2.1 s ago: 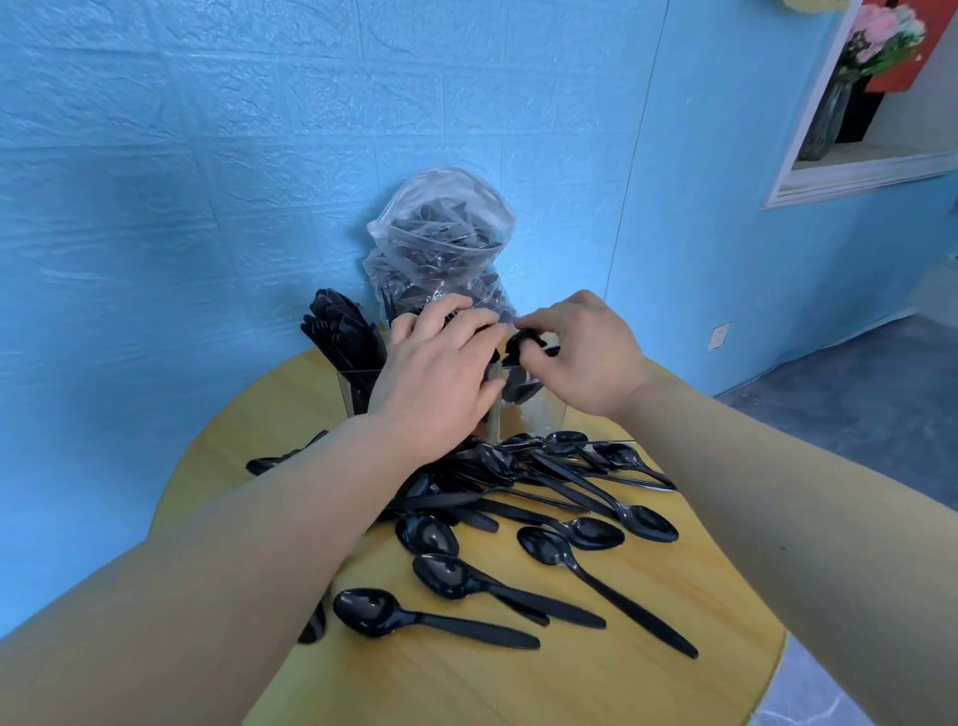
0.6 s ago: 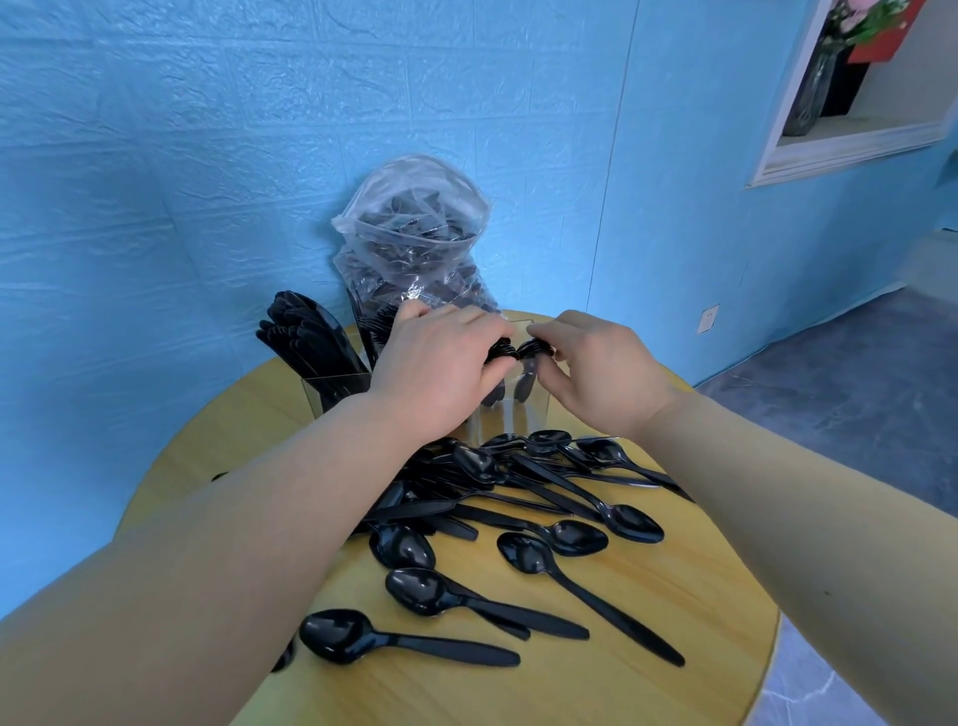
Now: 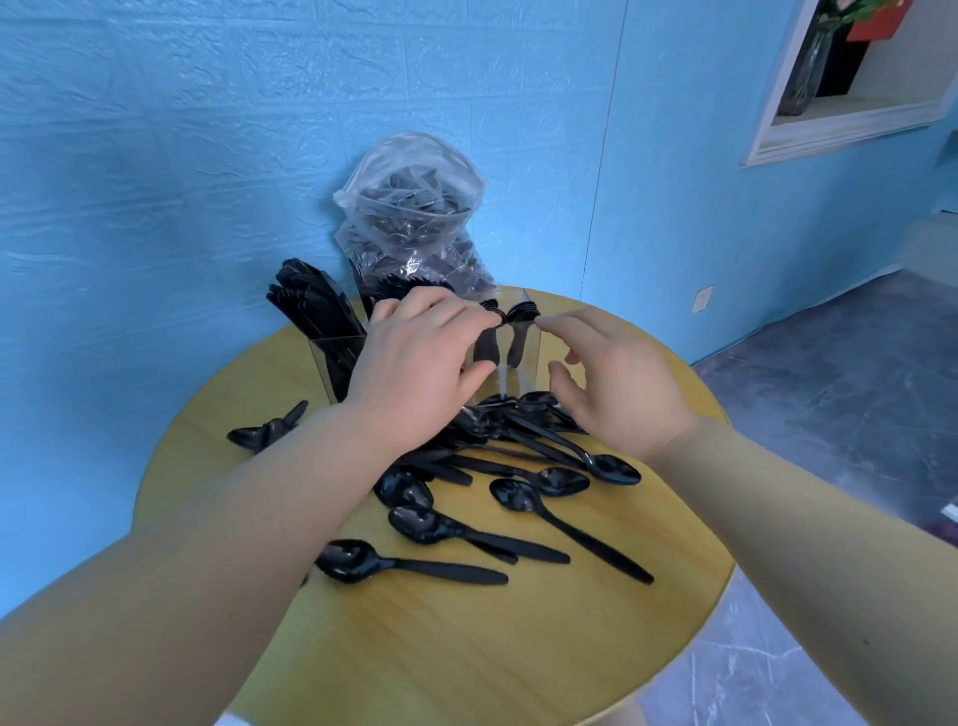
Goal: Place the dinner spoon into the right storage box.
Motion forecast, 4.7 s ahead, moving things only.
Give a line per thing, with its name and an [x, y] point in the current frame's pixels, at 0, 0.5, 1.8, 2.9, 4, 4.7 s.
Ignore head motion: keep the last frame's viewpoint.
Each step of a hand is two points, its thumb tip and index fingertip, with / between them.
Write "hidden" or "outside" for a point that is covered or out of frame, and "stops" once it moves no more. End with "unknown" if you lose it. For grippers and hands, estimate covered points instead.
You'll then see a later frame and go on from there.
black plastic spoon: [404, 566] [428, 569] [369, 542] [407, 428] [393, 417] [416, 426]
black plastic spoon: [472, 534] [472, 534] [466, 485] [419, 436] [446, 426] [427, 416]
left hand: [485, 367]/[489, 321] [419, 570]/[409, 529] [396, 514]/[396, 466] [406, 459]/[424, 457] [381, 436]/[371, 483] [424, 443]/[396, 487]
right hand: [553, 363]/[535, 324] [535, 528]/[545, 528] [481, 495]/[463, 459] [420, 445]/[407, 468] [471, 403]/[462, 408] [454, 393]/[447, 359]

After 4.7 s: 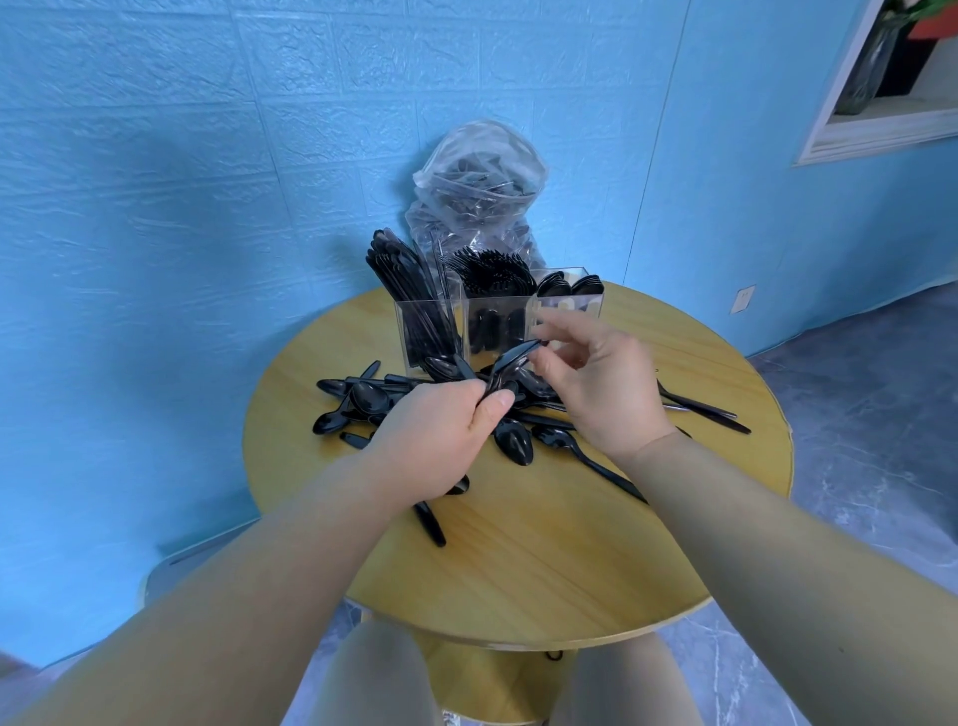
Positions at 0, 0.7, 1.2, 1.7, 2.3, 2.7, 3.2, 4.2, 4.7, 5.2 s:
black plastic spoon: [497, 374] [511, 365] [585, 288] [590, 267] [577, 305] [575, 305] [576, 303] [576, 303] hidden hidden
black plastic spoon: [506, 367] [516, 360] [590, 285] [591, 265] [579, 302] [576, 303] hidden hidden hidden hidden
black plastic spoon: [591, 463] [591, 463] [591, 463] [591, 463] [591, 463] [591, 463] [591, 463] [565, 479] [560, 465] [501, 406]
black plastic spoon: hidden hidden [580, 432] [580, 432] [580, 432] [580, 432] [580, 432] [618, 429] [648, 385] [599, 414]
black plastic spoon: [637, 417] [637, 417] [637, 417] [637, 417] [637, 417] [637, 417] [637, 417] [637, 417] [648, 420] [584, 448]
left hand: [507, 387]/[475, 427] [493, 378]/[480, 395] [561, 314]/[547, 285] [573, 289]/[567, 257] [555, 295]/[555, 270] [558, 299]/[559, 267] [554, 408]/[554, 374] [601, 479]/[579, 467] [537, 464]/[536, 452] [459, 436]/[476, 420]
right hand: [533, 346]/[527, 317] [558, 339]/[546, 316] [660, 253]/[636, 238] [624, 233]/[609, 228] [596, 282]/[585, 271] [583, 293]/[578, 248] [663, 377]/[647, 363] [644, 430]/[632, 414] [649, 411]/[650, 410] [617, 438]/[623, 434]

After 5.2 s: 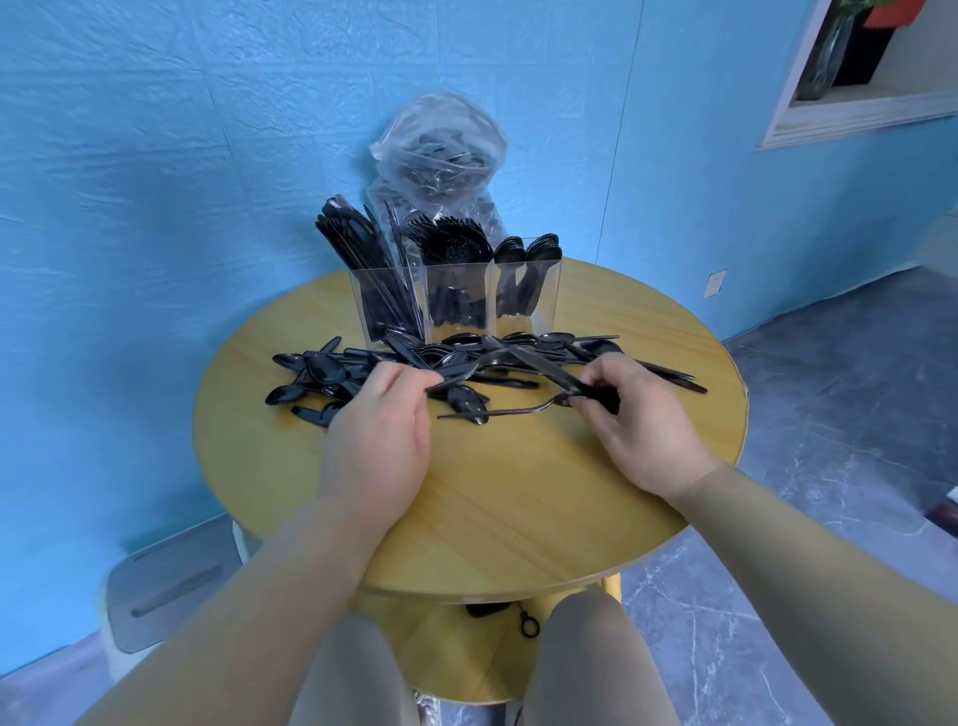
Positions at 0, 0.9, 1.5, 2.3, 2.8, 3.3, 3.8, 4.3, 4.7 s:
black plastic spoon: [457, 370] [444, 345] [471, 381] [479, 382] [483, 377] [506, 295] [594, 148] [550, 236] [537, 256]
black plastic spoon: [554, 374] [524, 344] [507, 381] [488, 379] [487, 376] [510, 292] [594, 150] [550, 234] [537, 255]
black plastic spoon: [539, 407] [534, 359] [507, 381] [488, 379] [487, 376] [510, 292] [594, 152] [550, 235] [537, 255]
left hand: [413, 400]/[431, 383] [408, 378]/[410, 369] [437, 382]/[442, 392] [441, 393]/[451, 374] [437, 394]/[439, 397] [466, 312]/[471, 292] [519, 244]/[510, 188] [523, 254]/[517, 231] [517, 260]/[517, 233]
right hand: [573, 398]/[577, 391] [564, 363]/[543, 355] [538, 374]/[525, 366] [516, 372]/[522, 352] [524, 372]/[519, 353] [572, 265]/[555, 241] [655, 94]/[636, 82] [572, 198]/[556, 189] [542, 247]/[534, 220]

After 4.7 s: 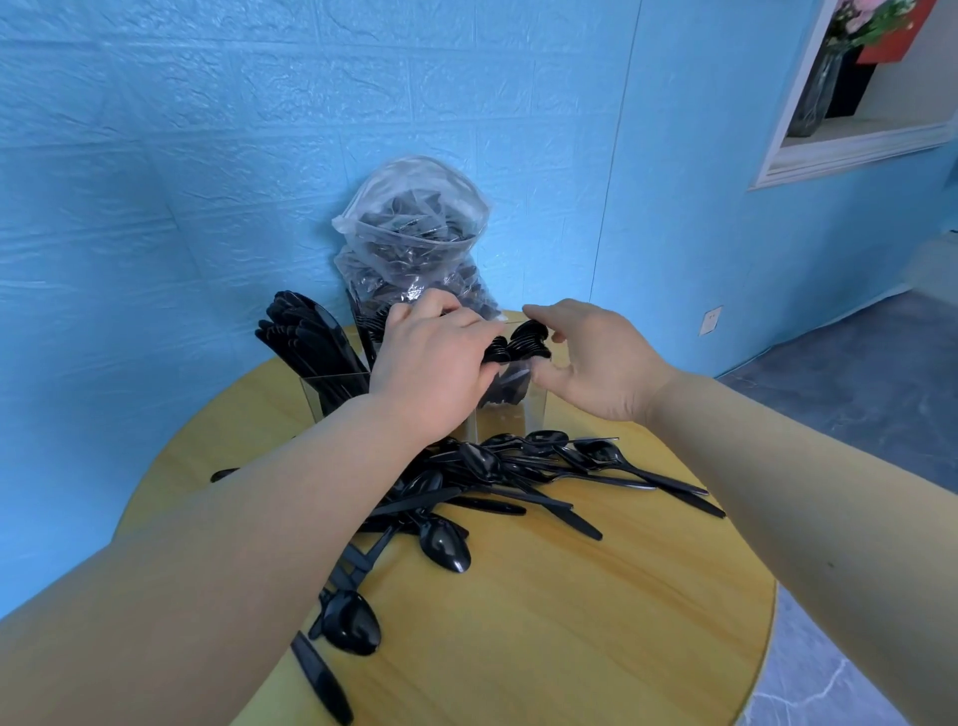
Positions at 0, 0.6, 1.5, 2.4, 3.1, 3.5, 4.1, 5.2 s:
few black plastic spoons: hidden hidden [554, 553] [526, 553] [530, 589] [520, 589] [523, 599] [507, 488]
left hand: [499, 361]/[498, 327] [500, 368]/[499, 325] [527, 541]/[524, 493] [494, 592]/[465, 551] [454, 568]/[475, 535] [499, 596]/[484, 540] [477, 577]/[488, 553] [463, 516]/[472, 487]
right hand: [528, 346]/[519, 310] [545, 353]/[537, 288] [594, 523]/[573, 513] [567, 552]/[541, 497] [579, 532]/[559, 507] [555, 537]/[553, 530] [558, 632]/[578, 592] [566, 467]/[563, 453]

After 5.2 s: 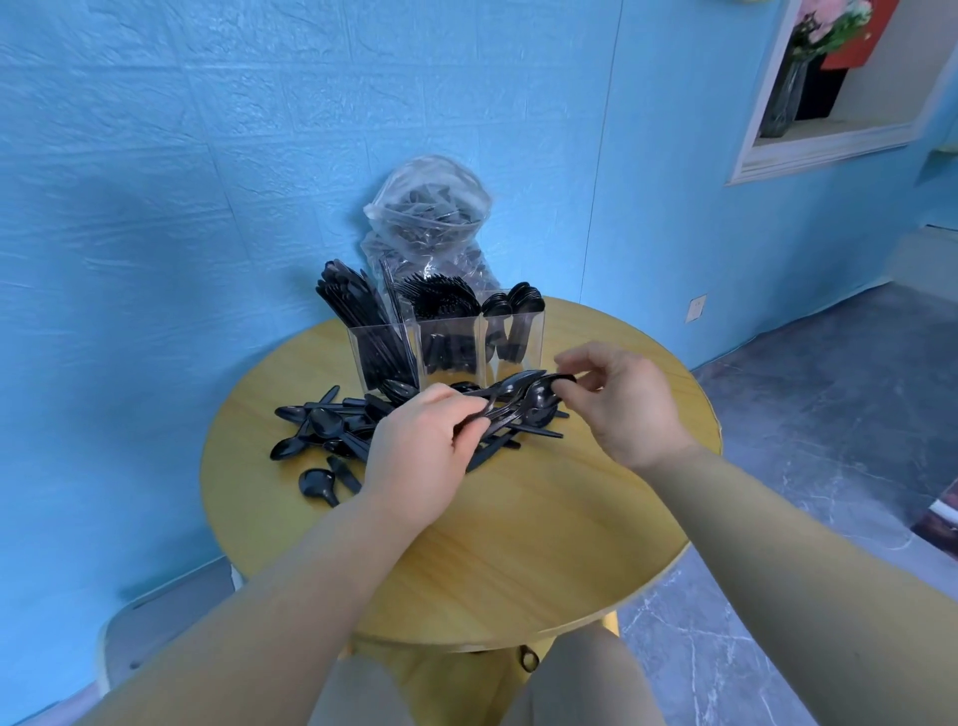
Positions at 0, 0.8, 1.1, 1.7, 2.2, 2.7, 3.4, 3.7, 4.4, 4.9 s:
few black plastic spoons: [512, 400] [500, 366] [501, 348] [509, 239] [496, 302] [520, 314] [521, 319] [521, 319] [521, 319] hidden
black plastic spoon: hidden [508, 432] [508, 432] [508, 432] [508, 432] [508, 432] [508, 432] [489, 459] [513, 458] [521, 461]
black plastic spoon: hidden hidden hidden [380, 520] [380, 520] [380, 520] [380, 520] [389, 521] [442, 487] [432, 488]
left hand: [480, 415]/[486, 396] [487, 384]/[488, 386] [488, 363]/[476, 385] [492, 303]/[480, 252] [495, 310]/[482, 258] [501, 291]/[513, 263] [474, 395]/[475, 359] [364, 484]/[400, 455] [435, 485]/[438, 447] [432, 484]/[434, 452]
right hand: [556, 381]/[553, 369] [526, 347]/[530, 330] [535, 330]/[526, 310] [542, 202]/[524, 195] [504, 285]/[487, 280] [531, 291]/[525, 280] [533, 409]/[512, 376] [504, 461]/[499, 432] [538, 455]/[531, 403] [533, 466]/[535, 427]

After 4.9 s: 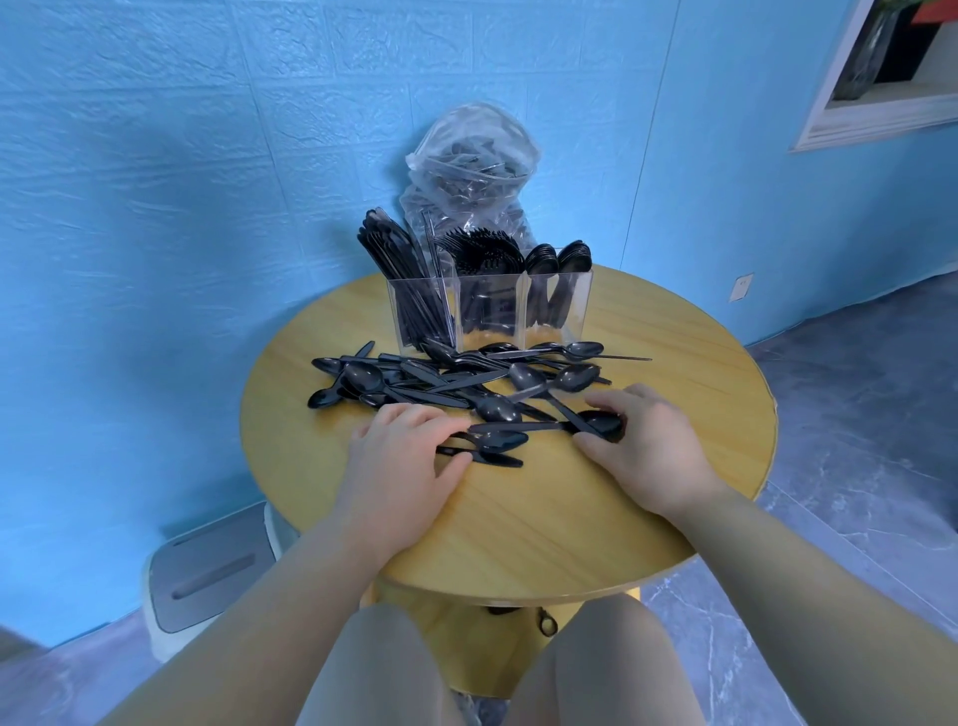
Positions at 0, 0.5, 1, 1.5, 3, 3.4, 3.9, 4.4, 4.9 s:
black plastic spoon: [561, 425] [570, 398] [578, 393] [595, 380] [511, 362] [466, 318] [491, 340] [488, 302] [499, 316]
black plastic spoon: [551, 398] [570, 363] [571, 364] [641, 392] [527, 329] [562, 314] [545, 336] [529, 350] [551, 339]
left hand: [470, 442]/[472, 410] [469, 441]/[459, 405] [524, 386]/[526, 338] [581, 374]/[595, 356] [481, 364]/[504, 344] [436, 326]/[441, 328] [467, 345]/[465, 364] [465, 325]/[473, 287] [474, 330]/[465, 364]
right hand: [574, 430]/[578, 392] [588, 414]/[592, 415] [591, 411]/[599, 373] [621, 394]/[609, 385] [562, 341]/[553, 339] [593, 328]/[583, 329] [568, 318]/[565, 323] [537, 349]/[551, 374] [568, 326]/[574, 316]

